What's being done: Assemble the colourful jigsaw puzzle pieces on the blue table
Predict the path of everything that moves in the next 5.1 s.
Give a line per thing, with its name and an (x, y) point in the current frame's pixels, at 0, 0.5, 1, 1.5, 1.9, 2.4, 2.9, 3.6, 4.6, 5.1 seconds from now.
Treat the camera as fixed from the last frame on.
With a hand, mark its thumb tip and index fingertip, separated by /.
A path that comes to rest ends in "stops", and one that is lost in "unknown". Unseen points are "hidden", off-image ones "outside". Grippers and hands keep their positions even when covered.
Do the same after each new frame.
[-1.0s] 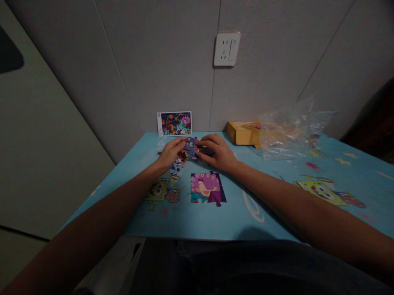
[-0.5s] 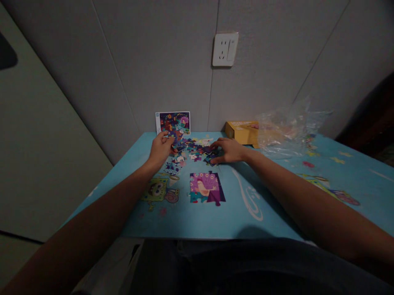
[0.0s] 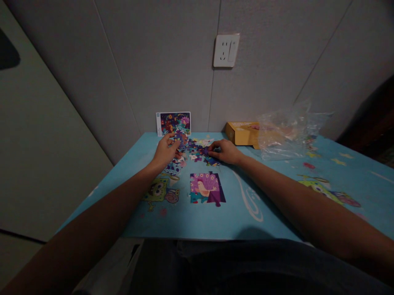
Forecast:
purple puzzle piece: (207, 152) (199, 148) (191, 145) (189, 143) (195, 147) hidden hidden hidden hidden hidden
teal patterned puzzle piece: hidden hidden hidden (222, 149) (213, 149) (201, 153) (190, 144) (184, 137) hidden hidden
left hand: (179, 142)/(177, 135) (193, 151)/(192, 141) (189, 150)/(187, 139) (187, 148)/(185, 138) (192, 152)/(191, 141) (198, 155)/(196, 142) (189, 149)/(185, 137) (183, 141)/(177, 140) unknown
right hand: (209, 154)/(210, 152) (203, 147)/(206, 144) (220, 159)/(216, 151) (217, 141)/(215, 142) (211, 139)/(211, 138) (200, 143)/(204, 143) (211, 148)/(211, 142) (207, 153)/(209, 152) stops

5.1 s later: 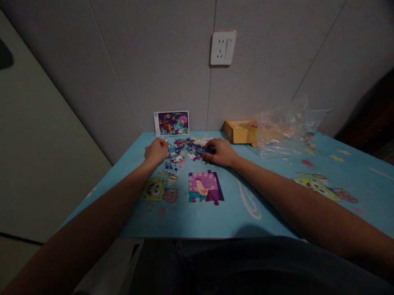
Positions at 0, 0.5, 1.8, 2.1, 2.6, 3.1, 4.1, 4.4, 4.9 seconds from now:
blue and violet puzzle piece: hidden (203, 140) (197, 152) (190, 147) (189, 147) (181, 146) hidden hidden hidden
dark indigo puzzle piece: hidden hidden hidden hidden hidden hidden hidden (210, 147) (194, 149)
left hand: (169, 144)/(165, 146) (178, 146)/(175, 133) (193, 161)/(194, 144) (191, 156)/(189, 140) (190, 156)/(187, 141) (186, 152)/(178, 141) (185, 150)/(181, 140) (183, 152)/(178, 144) (192, 158)/(192, 142)
right hand: (203, 154)/(206, 149) (205, 147)/(203, 140) (203, 158)/(198, 143) (212, 161)/(204, 140) (219, 158)/(210, 143) (210, 153)/(204, 138) (209, 151)/(207, 141) (211, 153)/(209, 142) (199, 156)/(201, 149)

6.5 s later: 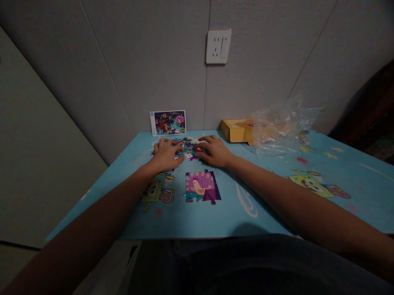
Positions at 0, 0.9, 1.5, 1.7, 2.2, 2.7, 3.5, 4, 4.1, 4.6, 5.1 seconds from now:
teal, navy and pink puzzle piece: hidden hidden hidden hidden (199, 150) (196, 160) (191, 163) stops
left hand: (183, 158)/(184, 152) (177, 148)/(175, 145) (175, 148)/(175, 145) (178, 148)/(179, 145) (190, 154)/(193, 145) (192, 161)/(193, 160) (188, 163)/(188, 163) (187, 164)/(188, 163) (187, 164)/(188, 162) (186, 165)/(187, 163) (187, 165)/(189, 160)
right hand: (197, 154)/(195, 148) (196, 153)/(194, 148) (201, 143)/(200, 138) (191, 148)/(192, 137) (198, 150)/(199, 150) (198, 159)/(199, 162) (194, 164)/(196, 163) (195, 165)/(192, 161) (196, 165)/(192, 161) (202, 168)/(192, 160) (203, 168)/(192, 161)

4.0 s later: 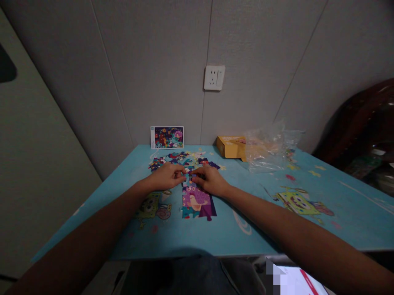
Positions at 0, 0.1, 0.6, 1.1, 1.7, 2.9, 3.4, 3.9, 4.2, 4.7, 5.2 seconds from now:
teal, navy and pink puzzle piece: (189, 178) (189, 177) (189, 179) (189, 179) (191, 181) (191, 181) (190, 180) (188, 182) (190, 180) (194, 173) (197, 176)
left hand: (184, 179)/(185, 177) (184, 179)/(185, 177) (183, 180)/(184, 178) (184, 180)/(186, 175) (186, 187)/(189, 187) (182, 183)/(189, 191) (179, 182)/(185, 191) (175, 181)/(182, 189) (176, 182)/(183, 189) (176, 188)/(184, 195) (176, 188)/(183, 196)
right hand: (192, 179)/(189, 176) (192, 180)/(189, 176) (199, 183)/(189, 175) (199, 183)/(189, 175) (198, 184)/(192, 179) (199, 183)/(191, 178) (198, 183)/(190, 178) (191, 184)/(191, 179) (193, 184)/(193, 178) (198, 176)/(197, 171) (204, 178)/(200, 175)

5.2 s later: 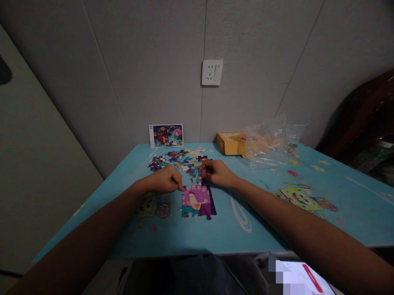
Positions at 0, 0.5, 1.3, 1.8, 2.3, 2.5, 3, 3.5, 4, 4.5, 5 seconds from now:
teal, navy and pink puzzle piece: (197, 174) (189, 174) (182, 187) (180, 189) stops
left hand: (176, 187)/(183, 194) (187, 175)/(185, 171) (182, 189)/(180, 184) (178, 194)/(179, 187) (180, 193)/(177, 187) (179, 198)/(177, 188) (177, 203)/(177, 189) stops
right hand: (204, 176)/(200, 173) (192, 177)/(190, 173) (191, 186)/(188, 186) (193, 187)/(189, 187) (192, 188)/(189, 186) (192, 188)/(189, 186) (192, 188)/(188, 186) (193, 189)/(185, 191) (193, 190)/(184, 194) (193, 191)/(182, 193) (193, 191)/(182, 190)

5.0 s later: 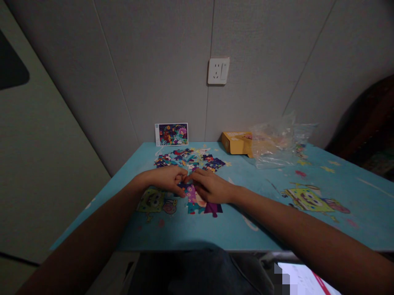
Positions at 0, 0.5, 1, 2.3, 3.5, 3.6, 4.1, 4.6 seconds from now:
left hand: (184, 198)/(182, 186) (184, 198)/(183, 186) (163, 150)/(161, 150) (184, 172)/(183, 158) (185, 175)/(187, 160) (185, 173)/(186, 161) (185, 168)/(184, 167) (186, 167)/(189, 156)
right hand: (198, 188)/(187, 188) (200, 176)/(191, 175) (191, 185)/(184, 186) (194, 170)/(198, 160) (193, 170)/(195, 164) (192, 170)/(195, 166) (192, 169)/(195, 168) (195, 163)/(196, 164)

